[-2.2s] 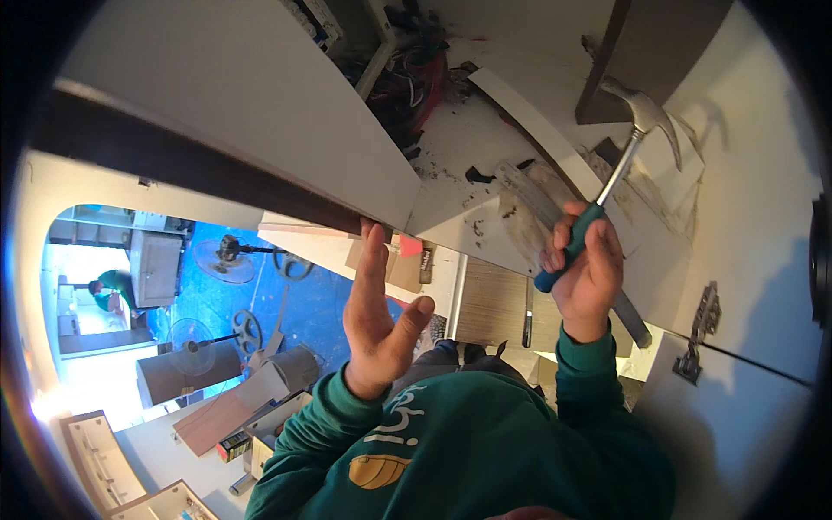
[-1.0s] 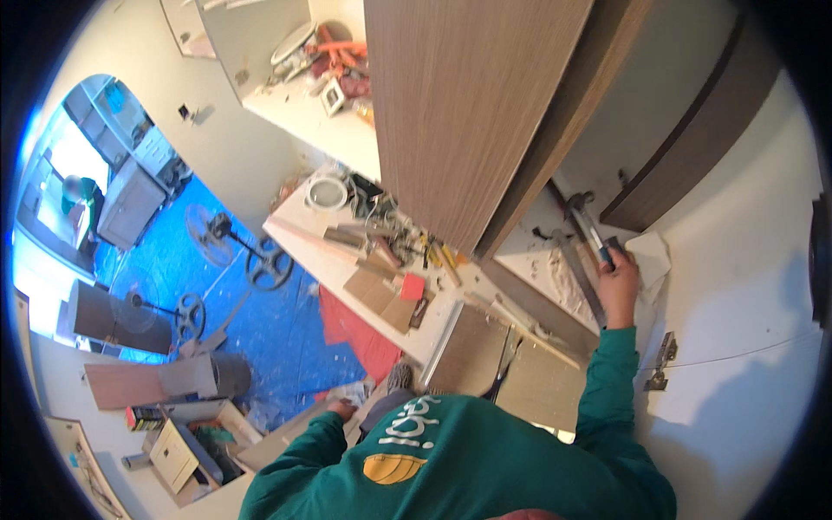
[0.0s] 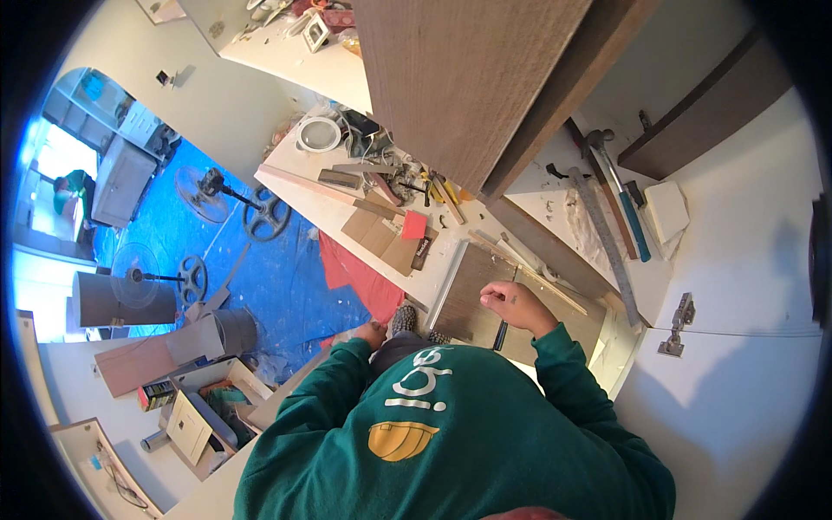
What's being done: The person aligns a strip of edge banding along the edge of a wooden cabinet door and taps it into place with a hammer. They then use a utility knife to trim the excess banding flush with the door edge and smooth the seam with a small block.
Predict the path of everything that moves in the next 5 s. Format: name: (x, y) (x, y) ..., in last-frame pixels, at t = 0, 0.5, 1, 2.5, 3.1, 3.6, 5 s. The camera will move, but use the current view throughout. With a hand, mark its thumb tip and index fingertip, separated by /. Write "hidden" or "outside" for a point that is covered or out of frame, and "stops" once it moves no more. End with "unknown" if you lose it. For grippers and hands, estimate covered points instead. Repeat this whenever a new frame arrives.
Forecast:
dark flat rectangular plane blade: (421, 253) (421, 253) (421, 253) (483, 303) (505, 276) (539, 231) (454, 247)
left hand: (386, 333)/(382, 335) (381, 335)/(383, 336) (411, 292)/(403, 295) (477, 314)/(484, 307) (495, 279)/(501, 260) (497, 218)/(523, 208) (476, 220)/(475, 212)
right hand: (484, 300)/(484, 297) (502, 247)/(510, 256) (466, 344)/(464, 338) (476, 297)/(474, 300) (527, 242)/(530, 224) (549, 160)/(547, 146) (585, 213)/(591, 202)

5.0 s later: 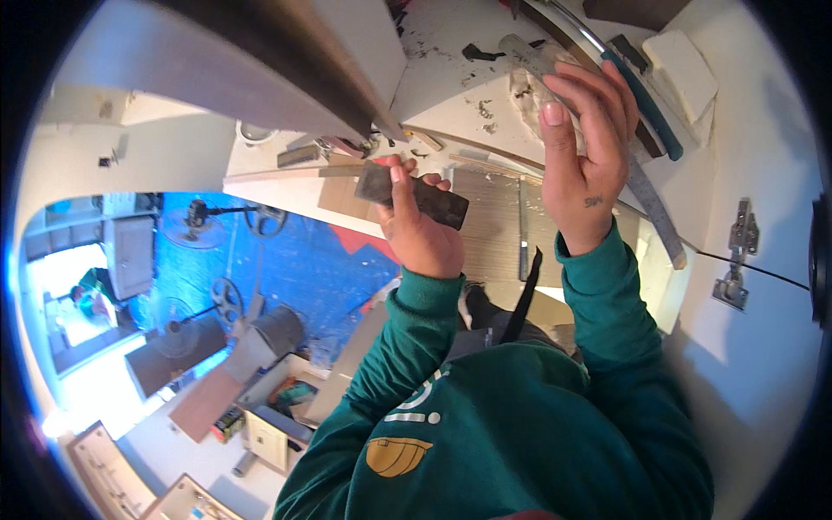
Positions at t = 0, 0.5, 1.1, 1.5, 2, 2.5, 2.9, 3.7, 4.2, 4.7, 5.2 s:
dark flat rectangular plane blade: (412, 196) (381, 210) (383, 228) (386, 233) (394, 233) (435, 209) (492, 162) (522, 126) (493, 122) (523, 152) (516, 150)
left hand: (393, 170)/(396, 155) (414, 169)/(368, 140) (430, 176)/(376, 145) (429, 180)/(377, 154) (433, 178)/(395, 152) (415, 182)/(402, 154) (430, 148)/(452, 139) (443, 123)/(466, 128) (446, 143)/(474, 123) (465, 148)/(470, 148) (450, 145)/(460, 140)
right hand: (545, 104)/(550, 82) (545, 110)/(548, 83) (539, 126)/(543, 90) (540, 127)/(542, 93) (541, 132)/(541, 97) (548, 105)/(544, 75) (541, 83)/(537, 63) (526, 84)/(530, 65) (530, 79)/(531, 65) stops

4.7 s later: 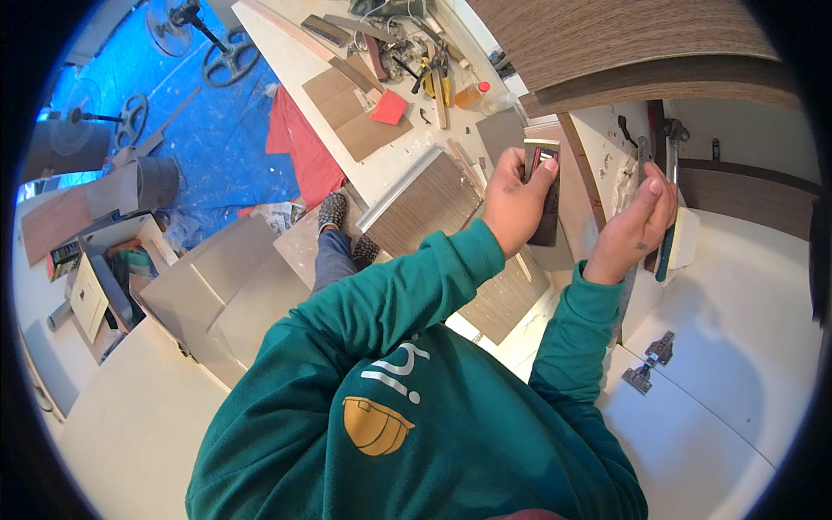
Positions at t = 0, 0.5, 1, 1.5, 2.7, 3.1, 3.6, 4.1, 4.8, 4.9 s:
dark flat rectangular plane blade: (542, 191) (537, 186) (545, 182) (560, 172) (568, 176) (570, 171) (564, 174) (514, 148) (540, 183) (551, 180)
left hand: (549, 161)/(544, 163) (542, 149)/(544, 151) (551, 144)/(562, 150) (559, 126)/(571, 138) (557, 127)/(557, 152) (562, 129)/(563, 141) (562, 138)/(582, 150) (540, 148)/(528, 134) (539, 152)/(549, 152) (551, 148)/(559, 152)

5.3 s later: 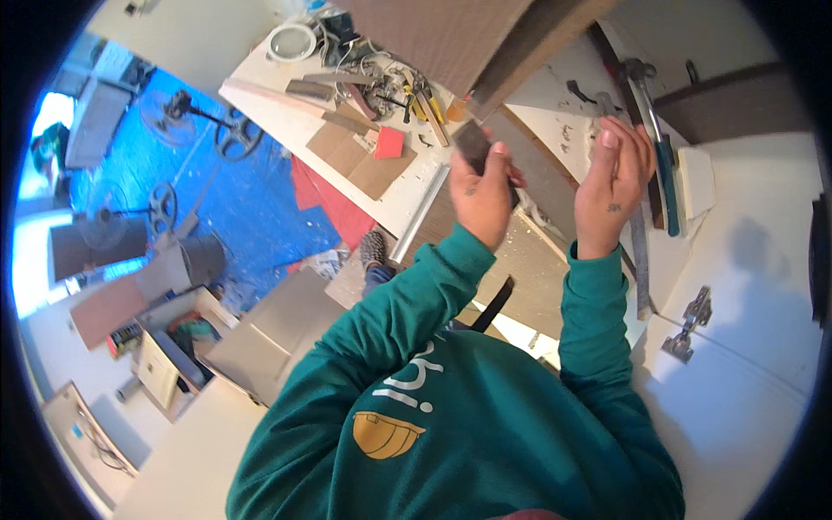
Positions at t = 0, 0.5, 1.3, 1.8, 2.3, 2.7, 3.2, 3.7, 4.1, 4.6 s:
dark flat rectangular plane blade: (484, 162) (432, 123) (442, 168) (509, 168) (527, 163) (541, 161) (542, 153) (546, 145) (550, 143) (541, 137)
left hand: (499, 142)/(488, 132) (474, 117)/(444, 105) (430, 148)/(439, 135) (496, 140)/(510, 137) (514, 137)/(524, 146) (520, 128)/(525, 150) (533, 129)/(542, 133) (542, 133)/(549, 137) (544, 137)/(553, 130) (537, 138)/(545, 117)
right hand: (606, 132)/(602, 124) (602, 134)/(612, 129) (602, 139)/(615, 130) (608, 137)/(605, 124) (606, 133)/(603, 121) (607, 131)/(604, 119) (591, 120)/(591, 116) (526, 86)/(543, 97) (534, 88)/(553, 108) (534, 88)/(550, 101)

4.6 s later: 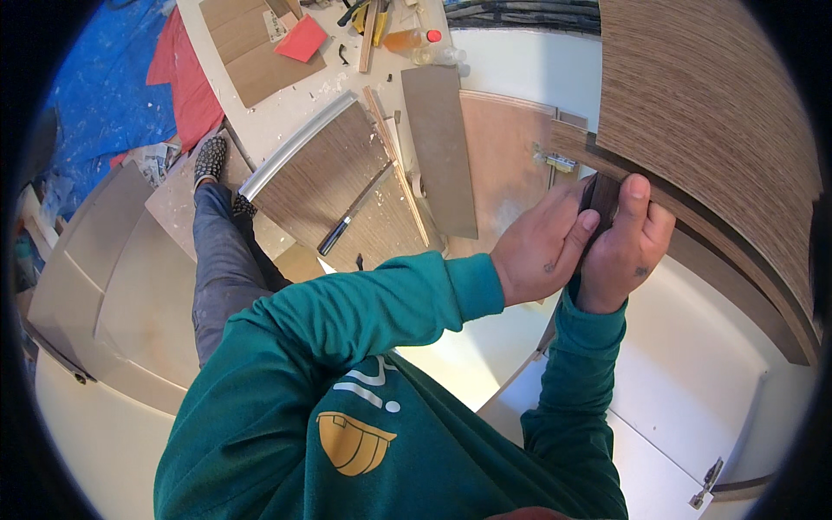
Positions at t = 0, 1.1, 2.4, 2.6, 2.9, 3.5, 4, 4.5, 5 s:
left hand: (594, 218)/(601, 191) (590, 212)/(590, 195) (594, 205)/(584, 203) (597, 203)/(589, 199) (597, 204)/(587, 201) (604, 196)/(590, 201) (603, 189)/(594, 196) (596, 201)/(589, 196) (600, 192)/(592, 193)

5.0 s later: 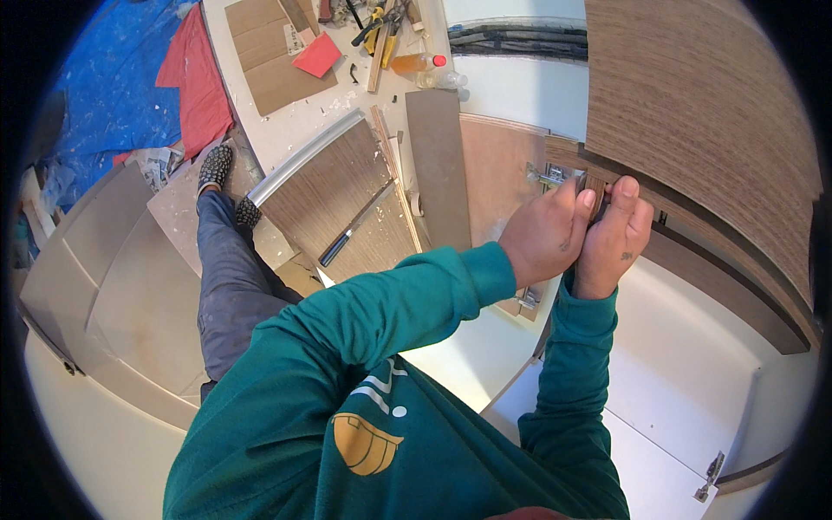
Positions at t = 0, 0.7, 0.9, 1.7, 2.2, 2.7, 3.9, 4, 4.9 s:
dark flat rectangular plane blade: (580, 201) (577, 204) (570, 202) (551, 207) stops
left hand: (588, 196)/(581, 199) (591, 189)/(581, 199) (587, 192)/(587, 194) (566, 193)/(564, 190) (570, 189)/(568, 195) (581, 183)/(577, 189) (558, 205)/(558, 209) (558, 201)/(554, 208) (577, 182)/(568, 197)
right hand: (630, 182)/(606, 192) (622, 180)/(596, 193) (618, 176)/(592, 196) (600, 174)/(585, 186) (599, 175)/(582, 189) (596, 176)/(581, 190) (604, 175)/(584, 199) stops

